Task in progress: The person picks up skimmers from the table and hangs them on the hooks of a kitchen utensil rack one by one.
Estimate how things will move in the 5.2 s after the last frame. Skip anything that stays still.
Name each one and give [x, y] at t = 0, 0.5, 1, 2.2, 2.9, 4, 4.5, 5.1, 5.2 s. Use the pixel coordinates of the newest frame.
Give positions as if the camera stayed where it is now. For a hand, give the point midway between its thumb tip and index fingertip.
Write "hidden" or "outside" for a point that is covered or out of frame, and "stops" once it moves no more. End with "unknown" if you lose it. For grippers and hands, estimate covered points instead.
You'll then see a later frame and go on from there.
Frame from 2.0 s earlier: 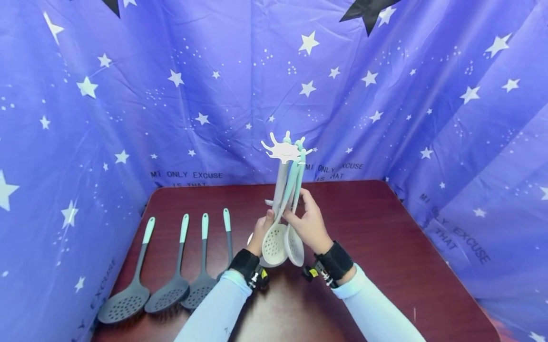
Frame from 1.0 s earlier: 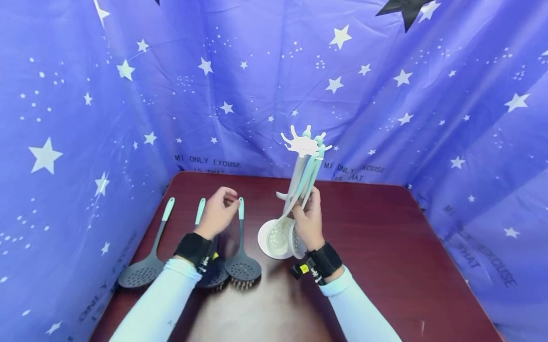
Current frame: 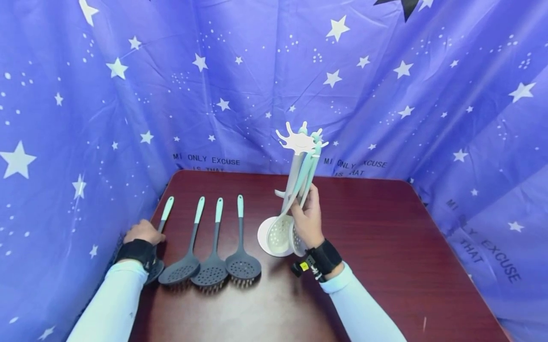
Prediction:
gray skimmer with mint handle: [156, 239] [157, 239] [157, 230] [197, 192] [223, 179] [249, 158] [261, 162] [263, 168] [263, 168]
left hand: [157, 236] [159, 237] [161, 225] [204, 188] [226, 177] [250, 161] [261, 166] [265, 169] [265, 170]

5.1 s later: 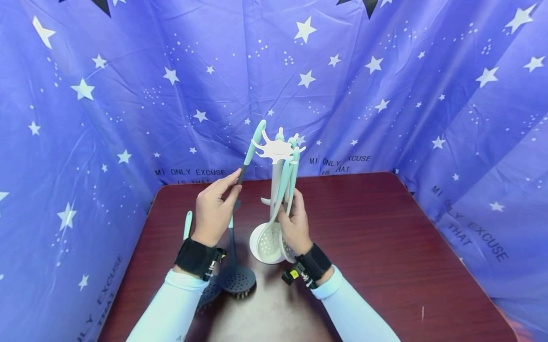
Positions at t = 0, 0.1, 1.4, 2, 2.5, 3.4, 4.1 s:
gray skimmer with mint handle: [241, 177] [241, 177] [239, 182] [242, 187] [261, 191] stops
left hand: [244, 178] [244, 178] [242, 181] [241, 186] [232, 185] [200, 211] [185, 240]

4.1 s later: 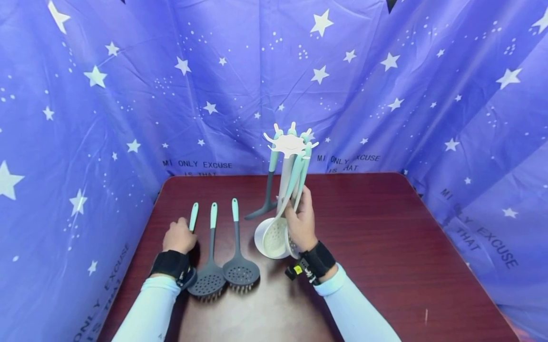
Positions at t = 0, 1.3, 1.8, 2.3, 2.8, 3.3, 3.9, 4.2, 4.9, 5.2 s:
gray skimmer with mint handle: [188, 247] [185, 241] [195, 208] [212, 193] [219, 183] [225, 182] [231, 180] [231, 179] [236, 182] [239, 187]
left hand: [192, 232] [188, 226] [195, 195] [214, 184] [222, 176] [230, 171] [238, 172] [238, 172] [245, 177] [246, 179]

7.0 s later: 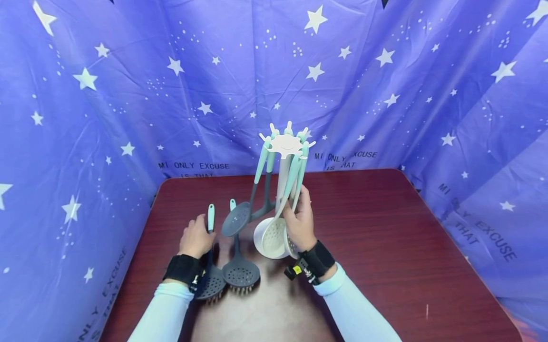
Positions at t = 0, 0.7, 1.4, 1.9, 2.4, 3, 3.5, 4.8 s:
gray skimmer with mint handle: [210, 254] [210, 255] [210, 255] [206, 250] [199, 231] [202, 206] [213, 203] [239, 210]
left hand: [211, 224] [212, 233] [213, 233] [208, 227] [196, 210] [199, 190] [214, 191] [245, 200]

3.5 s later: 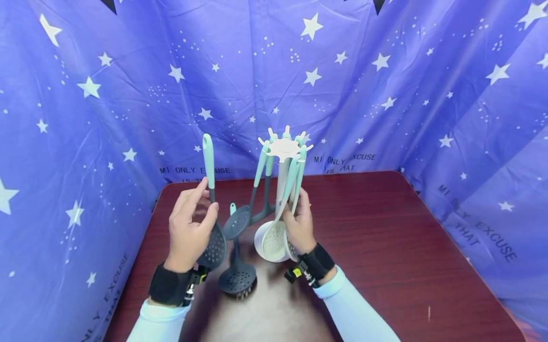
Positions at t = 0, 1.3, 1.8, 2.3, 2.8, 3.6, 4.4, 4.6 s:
gray skimmer with mint handle: [213, 205] [239, 213] [242, 212] [244, 213] [248, 214] [256, 216] stops
left hand: [214, 193] [244, 202] [248, 201] [250, 202] [254, 204] [246, 201] [224, 213] [223, 217]

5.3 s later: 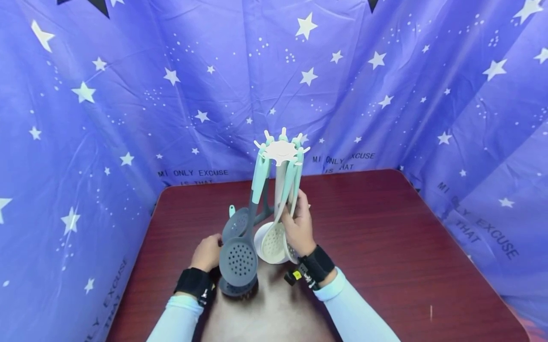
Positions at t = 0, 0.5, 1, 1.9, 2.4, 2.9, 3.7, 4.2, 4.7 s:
gray skimmer with mint handle: [235, 255] [236, 253] [233, 250] [177, 218] [167, 216] hidden [243, 238] [259, 250] [261, 254]
left hand: [228, 246] [236, 245] [230, 244] [183, 207] [182, 200] [198, 205] [248, 238] [261, 248] [264, 248]

